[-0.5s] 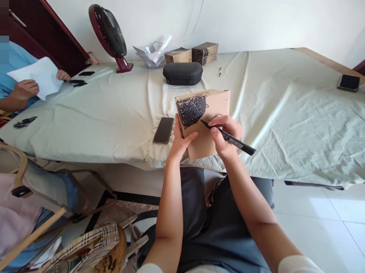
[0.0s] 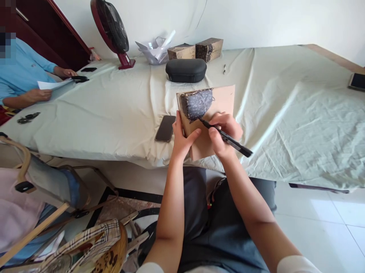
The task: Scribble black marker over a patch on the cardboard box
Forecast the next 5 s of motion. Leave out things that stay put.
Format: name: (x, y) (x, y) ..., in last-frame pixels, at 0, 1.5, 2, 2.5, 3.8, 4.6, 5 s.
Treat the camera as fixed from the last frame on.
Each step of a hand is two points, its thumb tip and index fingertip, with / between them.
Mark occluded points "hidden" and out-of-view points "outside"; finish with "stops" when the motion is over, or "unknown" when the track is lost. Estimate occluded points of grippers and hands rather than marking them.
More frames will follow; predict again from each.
black marker pen: (227, 139) (239, 132) (229, 129) (224, 122) (240, 130) stops
black smartphone: (165, 128) (165, 128) (165, 128) (165, 128) (169, 125) (162, 123) (154, 130)
black marker cap: hidden (222, 128) (221, 126) (219, 119) hidden hidden hidden
right hand: (211, 128)/(211, 128) (235, 135)/(234, 134) (226, 131)/(223, 127) (223, 124)/(220, 124) unknown

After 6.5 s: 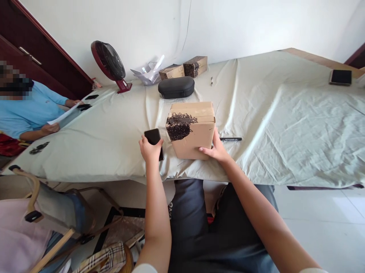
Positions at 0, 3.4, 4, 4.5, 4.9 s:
cardboard box with black scribbled corner: (191, 130) (207, 132) (203, 125) (210, 128) (211, 127)
left hand: (162, 141)/(144, 135) (189, 157)/(170, 120) (184, 142)/(183, 120) (190, 153)/(176, 115) (196, 143)/(179, 114)
right hand: (198, 151)/(209, 120) (238, 151)/(213, 127) (221, 127)/(226, 121) (221, 129)/(223, 110) (217, 132)/(225, 106)

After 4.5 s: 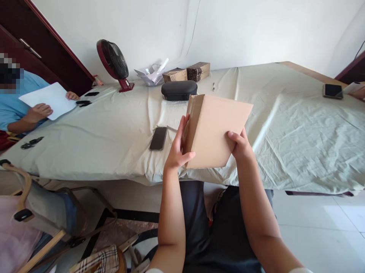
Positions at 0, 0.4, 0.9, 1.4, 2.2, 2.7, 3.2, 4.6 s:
cardboard box with black scribbled corner: (216, 130) (217, 129) (213, 118) (203, 130) (208, 125) (201, 130) (213, 128) (191, 136)
left hand: (197, 154)/(183, 116) (201, 144)/(186, 115) (220, 151)/(192, 114) (185, 139)/(190, 122) (199, 151)/(193, 129) (185, 141)/(187, 130) (192, 147)/(184, 121) (176, 141)/(167, 120)
right hand: (226, 132)/(228, 114) (223, 134)/(230, 111) (212, 136)/(247, 103) (225, 131)/(206, 132) unknown

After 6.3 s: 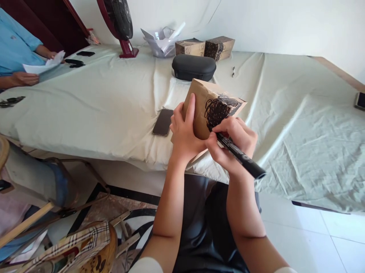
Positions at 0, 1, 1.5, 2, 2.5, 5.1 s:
cardboard box with black scribbled corner: (210, 115) (200, 114) (196, 113) (194, 114) (196, 115) (208, 122)
black marker pen: (238, 154) (246, 146) (236, 138) (230, 133) (246, 127) (249, 148)
black smartphone: (163, 122) (163, 122) (163, 122) (163, 122) (163, 122) (168, 132)
black marker cap: (230, 139) (230, 139) (226, 133) (226, 129) hidden hidden
right hand: (215, 135)/(216, 140) (246, 148)/(241, 145) (236, 140)/(231, 133) (228, 133)/(225, 133) (239, 124)/(247, 138) (210, 149)/(220, 116)

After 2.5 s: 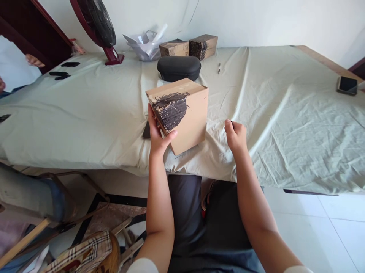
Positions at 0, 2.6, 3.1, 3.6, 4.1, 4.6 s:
cardboard box with black scribbled corner: (180, 115) (193, 122) (195, 119) (198, 116) (191, 117) (193, 124)
black marker pen: (231, 122) (249, 147) stops
black smartphone: (147, 131) (150, 135) (163, 134) (157, 129) (151, 126) hidden
left hand: (177, 133)/(150, 104) (173, 137)/(145, 128) (182, 137)/(159, 126) (164, 131)/(148, 119) (164, 118)/(158, 114) (180, 135)/(162, 90)
right hand: (224, 120)/(233, 133) (197, 147)/(206, 114) (197, 147)/(210, 112) (200, 143)/(216, 109) (199, 143)/(215, 109) (208, 144)/(207, 116)

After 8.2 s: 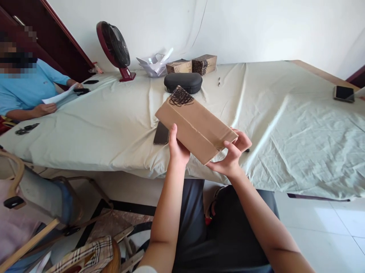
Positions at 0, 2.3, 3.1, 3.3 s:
cardboard box with black scribbled corner: (195, 125) (214, 126) (198, 134) (198, 134)
black marker pen: (247, 150) (247, 150) (228, 139) (229, 141)
left hand: (174, 122)/(183, 118) (187, 143)/(184, 116) (186, 138)/(173, 114) (187, 138)/(173, 114)
right hand: (200, 156)/(226, 141) (216, 157)/(213, 131) (226, 140)/(223, 140) (228, 141)/(226, 144)

